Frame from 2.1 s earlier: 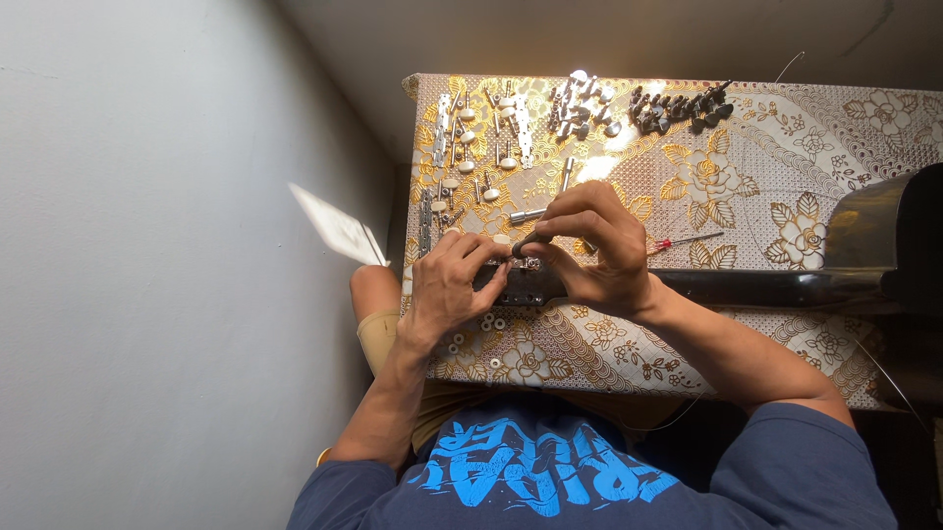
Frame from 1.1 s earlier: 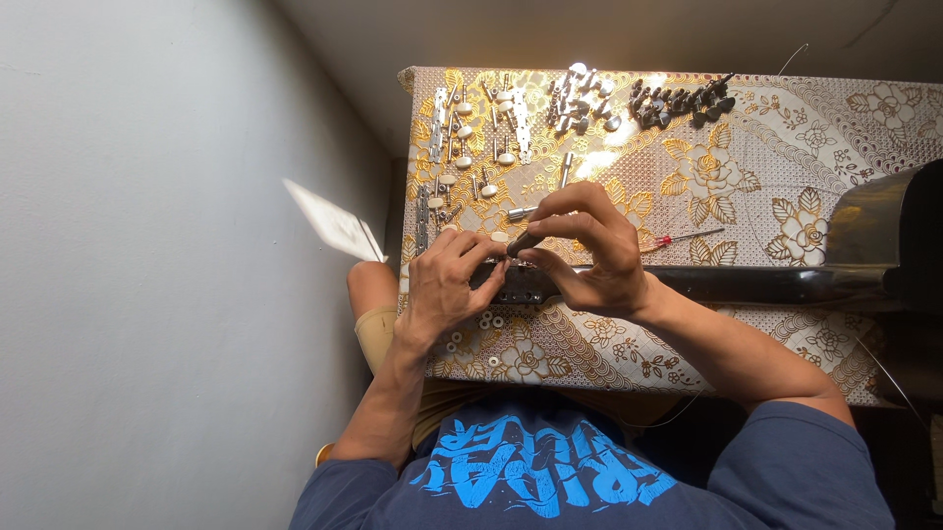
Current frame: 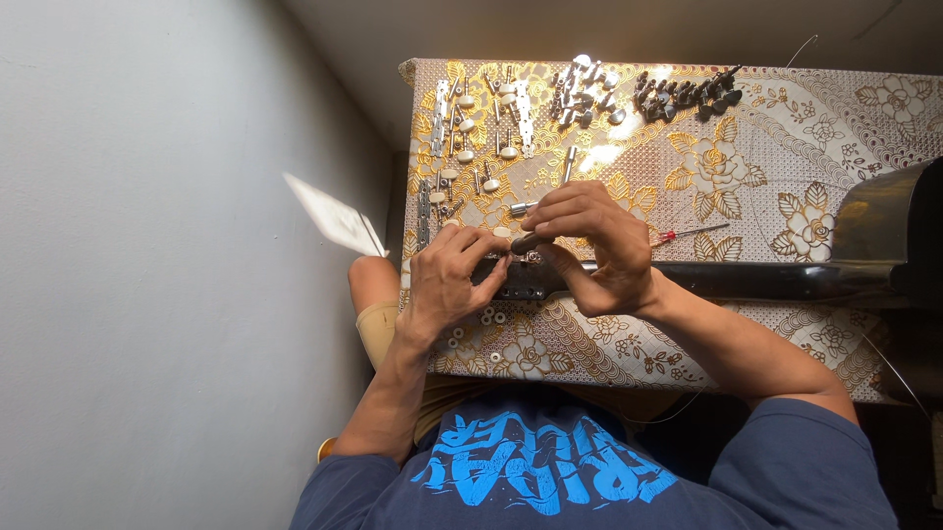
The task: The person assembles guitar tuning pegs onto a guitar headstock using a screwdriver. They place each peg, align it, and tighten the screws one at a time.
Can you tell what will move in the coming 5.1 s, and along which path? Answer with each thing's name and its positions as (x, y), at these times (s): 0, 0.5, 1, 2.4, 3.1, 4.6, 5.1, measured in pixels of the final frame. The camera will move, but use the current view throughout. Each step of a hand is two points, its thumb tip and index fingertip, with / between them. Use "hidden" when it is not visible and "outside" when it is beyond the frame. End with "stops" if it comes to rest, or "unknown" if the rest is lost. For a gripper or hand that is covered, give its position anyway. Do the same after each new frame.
right hand: (529, 242)/(532, 235) (534, 244)/(538, 230) (541, 248)/(545, 233) (535, 251)/(543, 233) (536, 245)/(542, 233) (542, 253)/(550, 240) (541, 246)/(550, 234)

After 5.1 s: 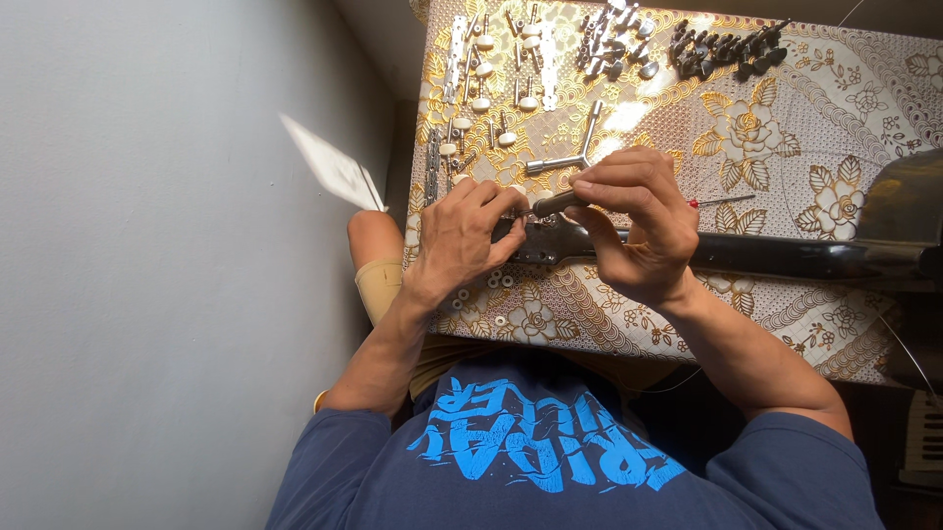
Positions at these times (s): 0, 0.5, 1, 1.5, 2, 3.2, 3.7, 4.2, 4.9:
black-handled screwdriver: (558, 202) (560, 202) (556, 197) (557, 192) (555, 199) (558, 200) (556, 191) (555, 190) (555, 183)
right hand: (566, 205)/(577, 191) (566, 204)/(577, 194) (556, 206)/(579, 186) (552, 204)/(578, 178) (544, 209)/(573, 188) (558, 205)/(575, 185) (572, 185)/(579, 172) (579, 182)/(582, 174) (564, 188)/(563, 162)

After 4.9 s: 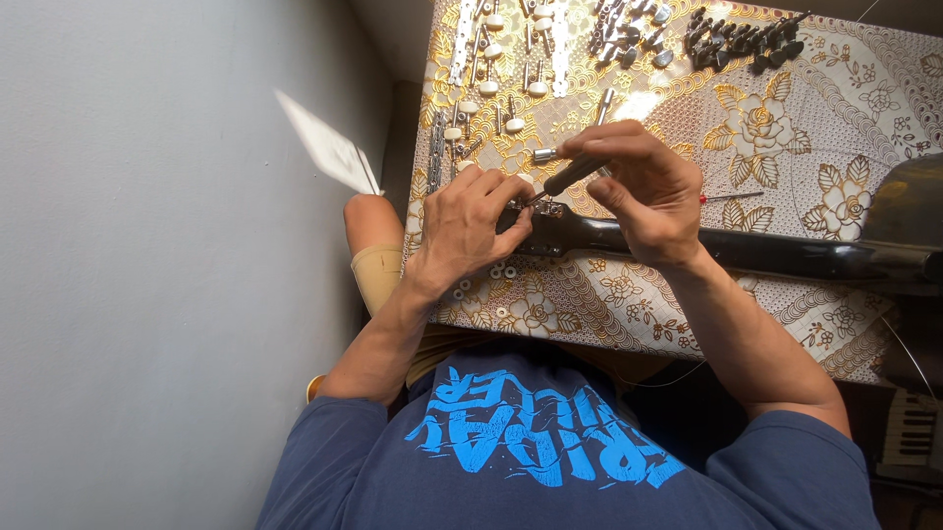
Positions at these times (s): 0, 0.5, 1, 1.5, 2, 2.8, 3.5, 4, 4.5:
black-handled screwdriver: (572, 174) (569, 185) (566, 194) (571, 188) (568, 187) (518, 277) (557, 270) stops
small round tuner gear: hidden hidden hidden hidden hidden hidden (519, 207) (542, 170) (526, 159)
left hand: (529, 209)/(525, 201) (530, 209)/(526, 201) (531, 210)/(526, 203) (529, 209)/(525, 202) (529, 211)/(527, 204) (530, 207)/(530, 201) (508, 216)/(508, 177) (488, 214)/(460, 182) (447, 213)/(455, 209)
right hand: (582, 180)/(583, 152) (575, 188)/(586, 164) (572, 197)/(586, 179) (576, 183)/(589, 163) (573, 187)/(587, 158) (538, 270)/(526, 267) (527, 210)/(525, 214) (548, 169)/(546, 173) (502, 142)/(513, 149)

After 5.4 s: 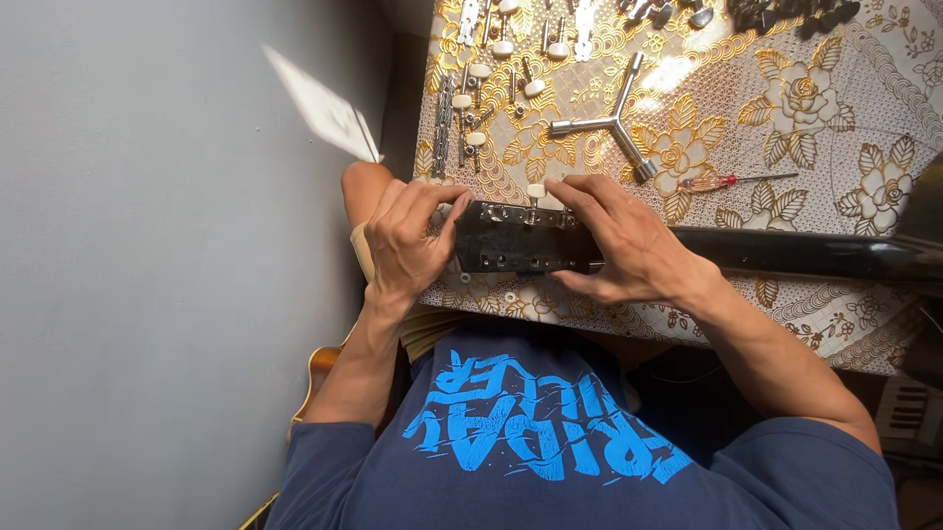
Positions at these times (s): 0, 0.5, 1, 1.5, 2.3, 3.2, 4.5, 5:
Y-shaped metal socket wrench: (614, 122) (614, 122) (614, 122) (614, 122) (614, 122) (614, 122) (614, 122) (667, 115)
tuning peg with white knob: (535, 197) (535, 197) (535, 197) (535, 197) (535, 197) (526, 209) (531, 129) (533, 125)
left hand: (467, 195)/(467, 193) (501, 194)/(501, 195) (466, 192)/(466, 184) (492, 151)/(485, 147) (518, 138)/(511, 125) (525, 240)/(523, 225) (513, 137)/(508, 124) (467, 127)/(463, 119)
right hand: (554, 274)/(543, 181) (574, 185)/(573, 189) (546, 201)/(544, 194) (519, 157)/(551, 158) (516, 139)/(518, 128) (526, 199)/(557, 203) (537, 140)/(537, 130) (645, 117)/(646, 110)

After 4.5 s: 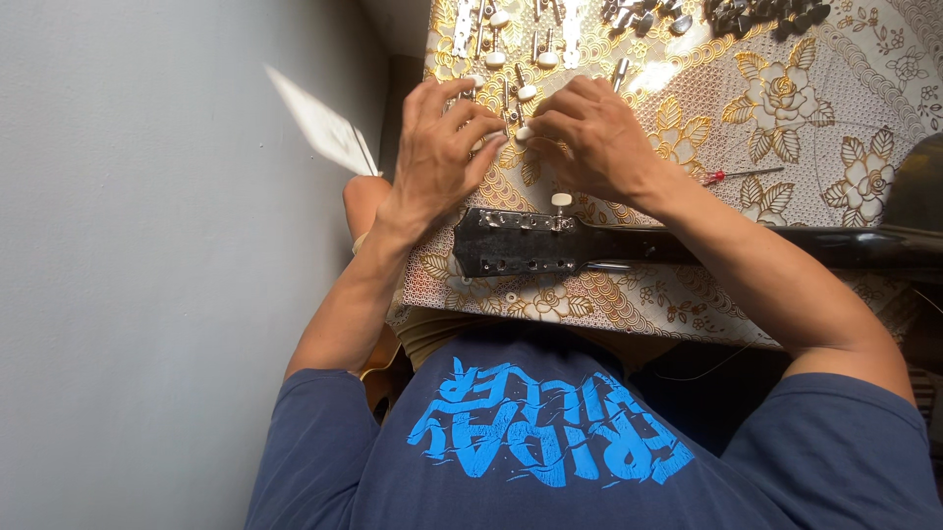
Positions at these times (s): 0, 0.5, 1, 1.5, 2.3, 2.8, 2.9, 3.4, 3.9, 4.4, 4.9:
black-handled screwdriver: (598, 265) (598, 265) (598, 265) (598, 265) (598, 265) (598, 265) (598, 265) (541, 272) (663, 195) (635, 177) (632, 182)
black guitar: (774, 246) (774, 246) (774, 246) (774, 246) (774, 246) (768, 231) (769, 232) (759, 226) (781, 236) (768, 235) (772, 234)
Y-shaped metal socket wrench: (616, 79) (651, 109) (710, 102) (731, 109) stops
left hand: (507, 139)/(501, 127) (462, 131)/(458, 123) (483, 108)/(468, 105) (426, 131)/(421, 133) (520, 253)/(512, 212) (535, 245)/(548, 179) (531, 242)/(549, 175) (556, 227)/(554, 173) (563, 219)/(581, 174) (565, 209)/(567, 189) (568, 206)/(566, 190)
right hand: (529, 143)/(530, 133) (632, 118)/(633, 111) (692, 105)/(694, 98) (511, 116)/(510, 122) (657, 116)/(671, 124) (704, 174)/(722, 157) (680, 207)/(692, 194) (567, 279)/(563, 271) (625, 215)/(662, 166) (609, 193)/(657, 149) (614, 194)/(641, 161)

